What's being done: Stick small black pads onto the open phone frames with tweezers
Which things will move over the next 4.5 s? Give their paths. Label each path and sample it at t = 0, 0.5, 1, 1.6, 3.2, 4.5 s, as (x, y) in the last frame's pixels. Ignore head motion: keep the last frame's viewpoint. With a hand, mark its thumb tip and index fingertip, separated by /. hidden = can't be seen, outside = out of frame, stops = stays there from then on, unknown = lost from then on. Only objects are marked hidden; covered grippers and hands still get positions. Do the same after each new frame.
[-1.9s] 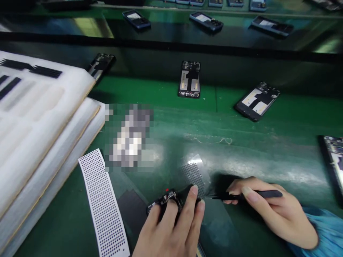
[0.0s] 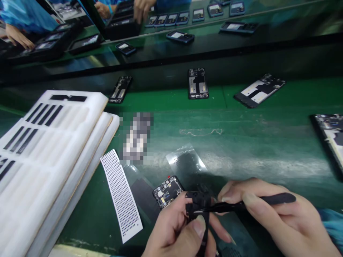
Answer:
black tweezers: (249, 204) (253, 205) (172, 166) (137, 221) (170, 184) (227, 166)
black plastic cover piece: (198, 211) (198, 209) (85, 243) hidden hidden hidden
left hand: (210, 216)/(217, 204) (204, 210)/(212, 198) (101, 236)/(101, 209) outside/(137, 233) unknown
right hand: (240, 196)/(229, 204) (242, 205)/(226, 204) (166, 166)/(163, 176) (132, 224)/(129, 232) (164, 183)/(161, 195) (227, 157)/(213, 157)

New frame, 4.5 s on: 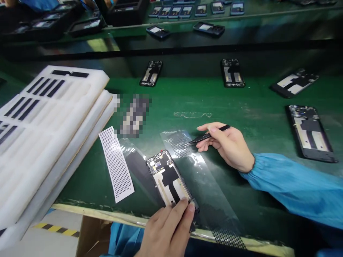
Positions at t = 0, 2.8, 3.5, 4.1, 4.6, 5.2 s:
black tweezers: (208, 135) hidden (132, 137) (114, 138) (123, 139) (175, 123)
open phone frame: (170, 184) (177, 56) stops
left hand: (183, 224)/(192, 209) (101, 190)/(121, 162) (111, 180)/(131, 158) (98, 161)/(101, 150) (97, 160)/(107, 146) (133, 167)/(148, 149)

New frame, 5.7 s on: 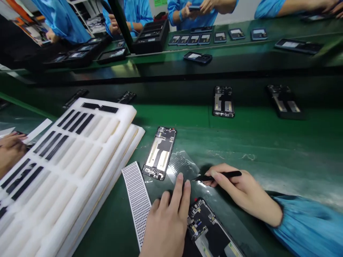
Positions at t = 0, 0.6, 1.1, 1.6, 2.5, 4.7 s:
black tweezers: (217, 176) (231, 206) (228, 211) (245, 171) (182, 253) (247, 195)
open phone frame: (212, 234) (212, 234) (212, 234) (212, 234) (212, 234) (220, 247)
black plastic cover piece: hidden (188, 213) (192, 218) (161, 224) hidden hidden
left hand: (168, 211)/(188, 182) (197, 222)/(204, 205) (201, 227)/(211, 210) (159, 233)/(159, 194) outside outside
right hand: (213, 175)/(206, 182) (224, 199)/(210, 199) (222, 202)/(208, 198) (240, 164)/(226, 169) (177, 254)/outside (243, 196)/(229, 195)

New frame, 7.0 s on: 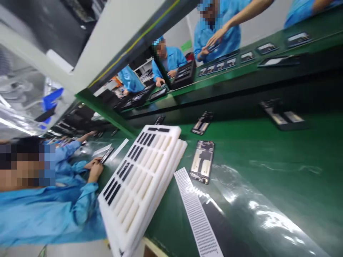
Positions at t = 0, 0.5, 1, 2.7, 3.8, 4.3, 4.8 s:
black tweezers: hidden hidden (322, 177) hidden (232, 205) (254, 168) (255, 174)
bunch of black plastic cover pieces: hidden hidden hidden (190, 223) (195, 221) (221, 201) hidden

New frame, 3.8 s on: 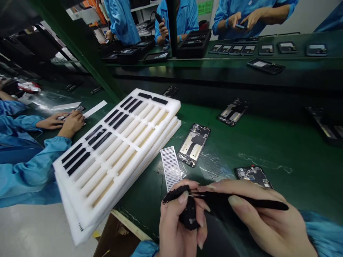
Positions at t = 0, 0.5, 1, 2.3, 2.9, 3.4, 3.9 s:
black tweezers: (238, 200) (249, 161) (246, 166) (301, 213) (263, 174) (216, 221) (218, 223)
bunch of black plastic cover pieces: (183, 207) (204, 185) hidden (237, 216) (164, 206) hidden hidden
left hand: (181, 187)/(192, 184) (198, 198)/(212, 178) (195, 197)/(216, 177) (245, 223)/(249, 205) (179, 207)/(175, 186) (172, 249)/(190, 229) (172, 246)/(190, 225)
right hand: (235, 192)/(219, 185) (241, 155)/(241, 175) (241, 162)/(235, 172) (284, 206)/(273, 213) (256, 170)/(243, 182) (211, 219)/(201, 221) (213, 226)/(202, 226)

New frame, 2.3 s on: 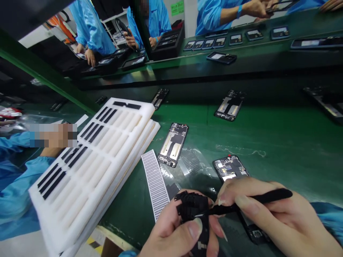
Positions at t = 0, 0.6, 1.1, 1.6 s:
black tweezers: (247, 203) (224, 166) (191, 221) (193, 223)
bunch of black plastic cover pieces: (194, 216) (139, 215) hidden hidden
left hand: (199, 222)/(208, 202) (153, 213)/(152, 192) (157, 256)/(175, 232) (157, 254)/(176, 228)
right hand: (234, 198)/(224, 207) (216, 164)/(211, 177) (187, 220)/(177, 224) (189, 227)/(178, 229)

